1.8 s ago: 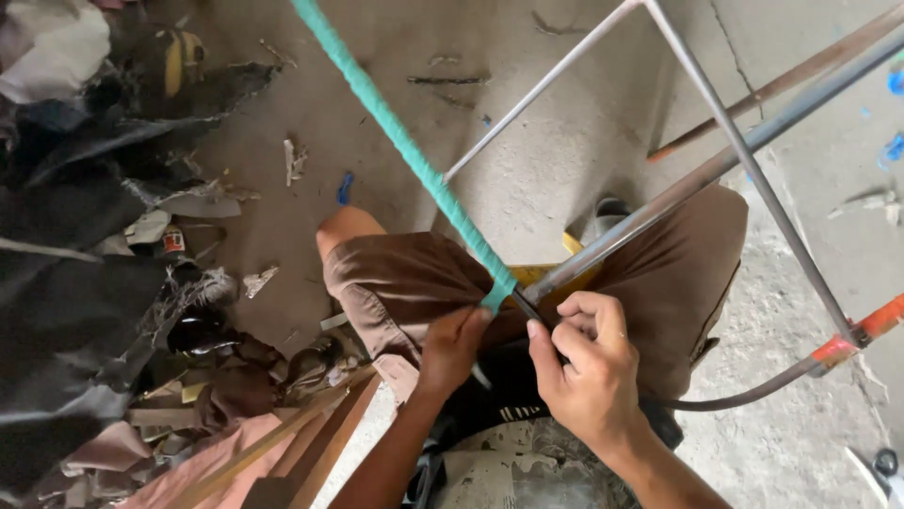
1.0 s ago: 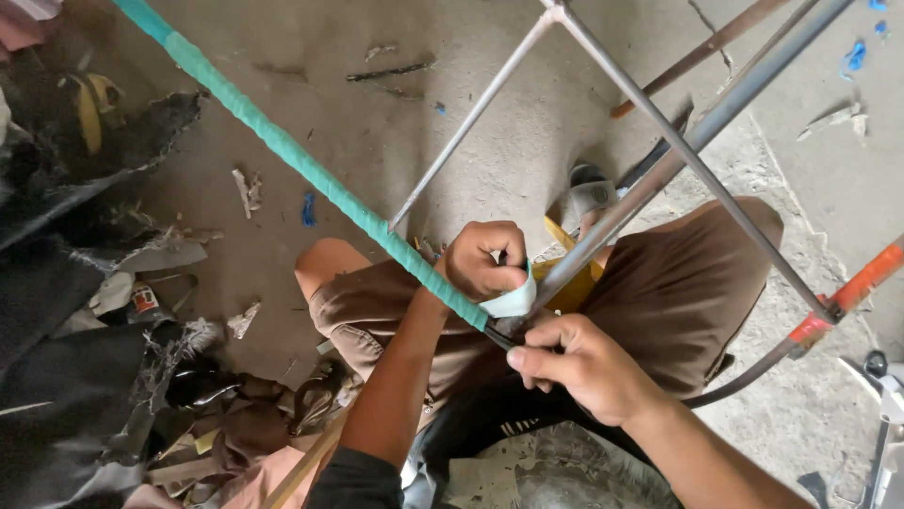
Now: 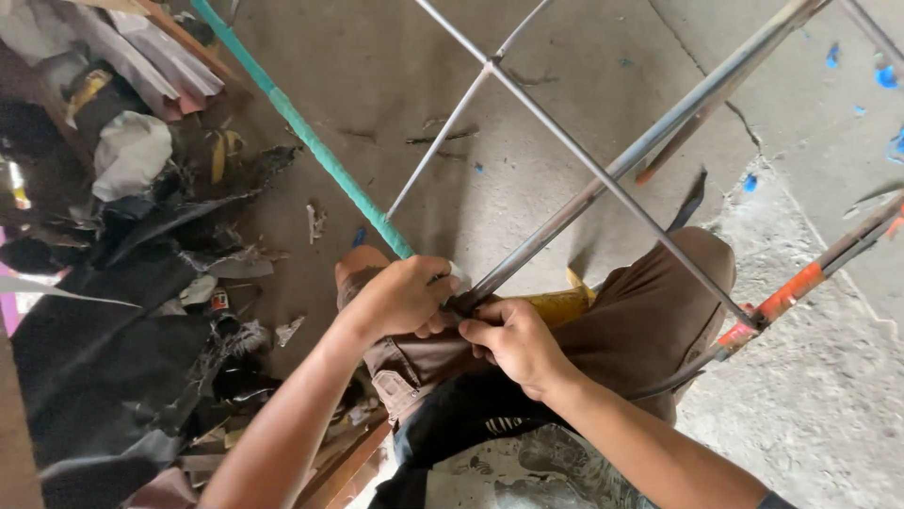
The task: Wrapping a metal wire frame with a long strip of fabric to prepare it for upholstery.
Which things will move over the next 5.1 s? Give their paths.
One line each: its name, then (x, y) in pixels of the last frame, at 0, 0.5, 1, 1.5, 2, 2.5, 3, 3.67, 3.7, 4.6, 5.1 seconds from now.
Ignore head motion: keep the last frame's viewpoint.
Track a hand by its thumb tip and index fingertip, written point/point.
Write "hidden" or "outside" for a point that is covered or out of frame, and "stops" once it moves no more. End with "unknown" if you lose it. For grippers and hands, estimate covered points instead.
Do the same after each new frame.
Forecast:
metal wire frame: (572, 148) (575, 160) (543, 185) (555, 153) (548, 127) (539, 122) (541, 130) (558, 144) (561, 143) (556, 157) (553, 146)
long green fabric strip: (452, 280) (440, 330) (449, 344) (478, 282) (450, 296) (448, 305) (448, 311) (438, 339) (437, 341) (447, 343) (465, 302)
black rubber cord: (452, 317) (473, 328) (472, 331) (475, 331) (488, 413) (497, 377) (495, 385) (507, 407) (509, 406) (528, 432) (531, 431)
left hand: (450, 283)/(447, 294) (437, 360)/(416, 404) (426, 401)/(423, 438) (480, 255)/(453, 261) (490, 275)/(474, 281) (428, 267)/(426, 295) (418, 287)/(444, 313) (441, 362)/(453, 393) (439, 364)/(451, 399) (442, 376)/(456, 416) (486, 327)/(486, 345)
right hand: (458, 326)/(471, 347) (461, 348)/(485, 364) (460, 347)/(485, 364) (457, 351)/(481, 357) (477, 293)/(465, 282) (470, 330)/(494, 330) (472, 353)/(496, 353) (466, 340)/(474, 329) (468, 338)/(483, 322) (473, 340)/(471, 358) (469, 329)/(476, 349)

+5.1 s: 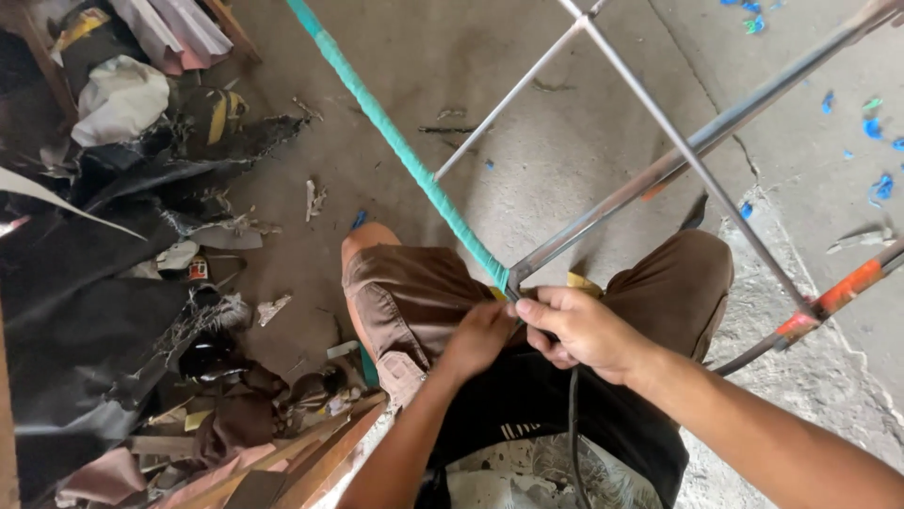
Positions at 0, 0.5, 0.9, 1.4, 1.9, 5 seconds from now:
metal wire frame: (636, 113) (646, 99) (631, 73) (579, 23) (586, 24) outside
long green fabric strip: (499, 279) (527, 283) (539, 290) (469, 239) (508, 278) (478, 271)
black rubber cord: (573, 410) (571, 404) (518, 303) (520, 303) (522, 304) hidden
left hand: (519, 306)/(516, 325) (529, 247)/(530, 256) (500, 291)/(487, 298) (608, 291)/(535, 299) (509, 282)/(493, 264) (538, 296)/(532, 259)
right hand: (517, 298)/(521, 321) (521, 306)/(516, 332) (520, 319)/(526, 311) (528, 319)/(527, 327) (516, 317)/(520, 296) unknown

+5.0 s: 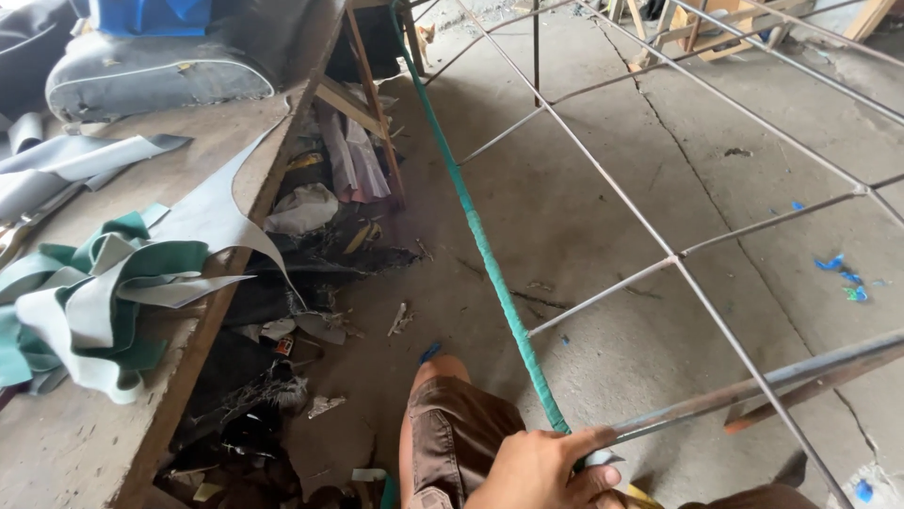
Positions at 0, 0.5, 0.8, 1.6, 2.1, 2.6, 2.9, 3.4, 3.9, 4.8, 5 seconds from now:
metal wire frame: (650, 219) (673, 237) (678, 259) (717, 324) (737, 346) (748, 350) (732, 347) (734, 346) (729, 345) (722, 399) (718, 396)
long green fabric strip: (562, 427) (553, 399) (565, 430) (573, 460) (580, 458) (592, 458) (579, 455) (580, 466) (575, 461) stops
black rubber cord: hidden hidden (588, 497) outside outside outside outside outside outside outside outside
left hand: (616, 469)/(613, 435) (596, 448)/(578, 444) (595, 448)/(554, 437) (562, 474)/(551, 502) (589, 478)/(604, 474) (580, 450)/(587, 497) (578, 458)/(552, 484) (580, 474)/(587, 491) (566, 475)/(582, 473) (577, 468)/(593, 484) (574, 468)/(592, 483)

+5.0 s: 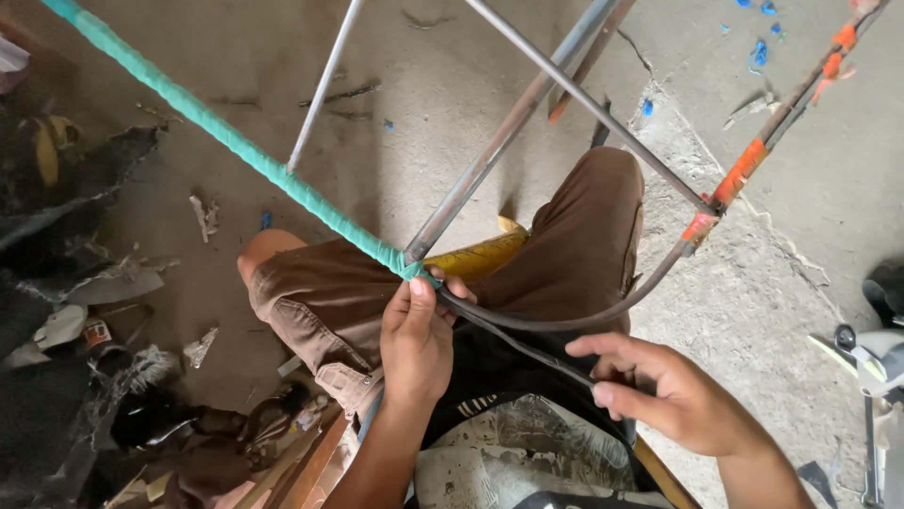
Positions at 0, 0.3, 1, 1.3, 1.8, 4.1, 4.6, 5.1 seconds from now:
metal wire frame: (516, 113) (513, 119) (528, 113) (546, 88) (545, 85) hidden outside outside
long green fabric strip: (411, 270) (414, 270) (416, 270) (417, 268) (419, 267) hidden (117, 273) (119, 282)
black rubber cord: (537, 353) (540, 341) (539, 339) (533, 337) (546, 334) hidden (240, 361) (251, 414)
right hand: (596, 393)/(569, 353) (632, 368)/(623, 362) (645, 317)/(673, 282) (650, 303)/(660, 273) (668, 294)/(698, 237) unknown

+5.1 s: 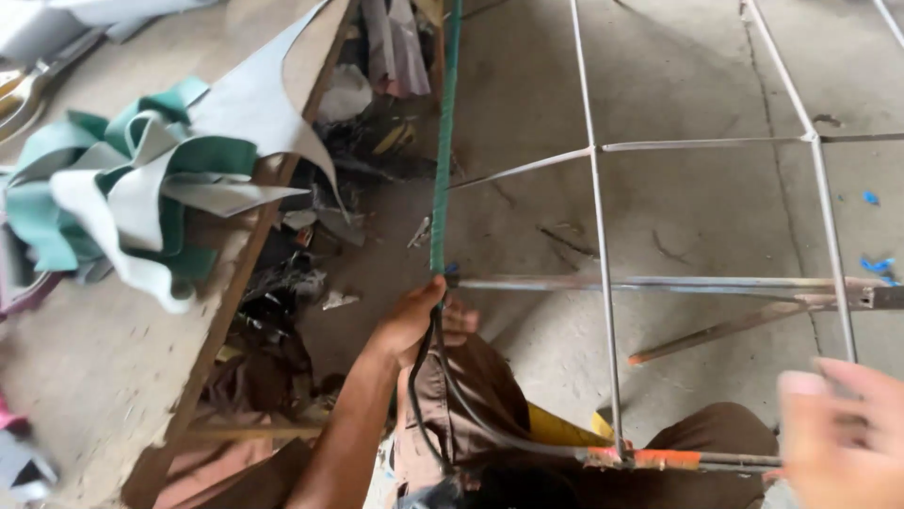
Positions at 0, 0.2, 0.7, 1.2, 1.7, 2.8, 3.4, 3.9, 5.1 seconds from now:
metal wire frame: (664, 198) (644, 183) (609, 135) (656, 149) (692, 145) (774, 138) (797, 140) (679, 163) (674, 185)
long green fabric strip: (438, 263) (426, 260) (429, 265) (442, 267) (433, 282) (409, 266) (418, 253) (432, 260) (440, 263)
black rubber cord: (415, 396) (449, 373) (434, 337) (448, 357) (444, 369) (395, 335) (411, 320) (445, 373) (453, 378)
green strip with white backing: (106, 240) (106, 240) (106, 240) (106, 240) (106, 240) hidden (471, 317) (418, 309) (414, 316)
left hand: (442, 276)/(461, 301) (421, 271)/(447, 279) (423, 273)/(443, 297) (438, 283)/(447, 293) (295, 439)/(329, 376) unknown

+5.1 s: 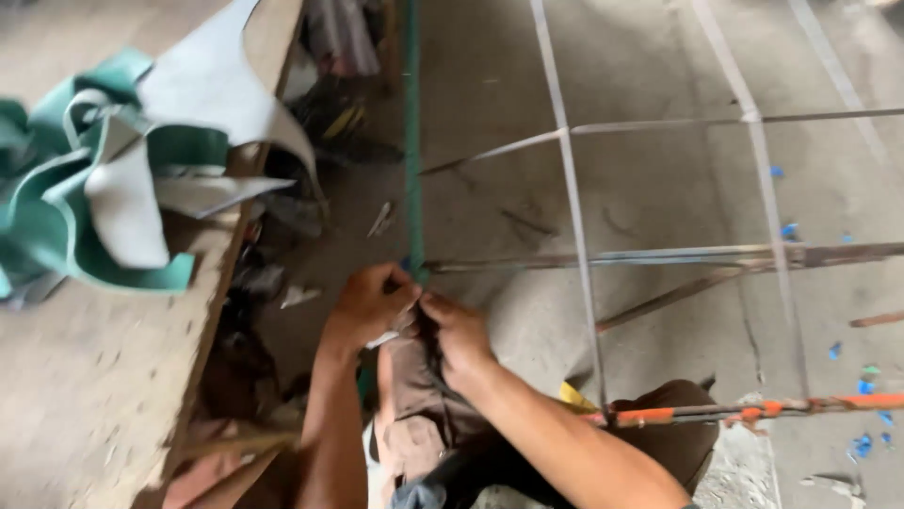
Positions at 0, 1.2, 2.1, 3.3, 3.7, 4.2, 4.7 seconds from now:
metal wire frame: (643, 184) (591, 167) (655, 134) (630, 189) (624, 198) (630, 188) (582, 195)
long green fabric strip: (418, 269) (424, 279) (422, 248) (425, 279) (419, 262) (429, 279) (429, 279)
green strip with white backing: (395, 325) (447, 286) (461, 300) (419, 316) (405, 293) (458, 275) (421, 310)
left hand: (414, 294)/(409, 292) (414, 318)/(425, 300) (462, 295)/(439, 316) (412, 296)/(404, 325) (389, 278)/(392, 290) (465, 295)/(467, 295) (383, 276)/(413, 319)
right hand: (423, 292)/(415, 296) (426, 293)/(421, 308) (442, 325)/(436, 324) (432, 311)/(424, 304) (425, 305)/(426, 294) (444, 304)/(447, 286) (429, 331)/(458, 338)

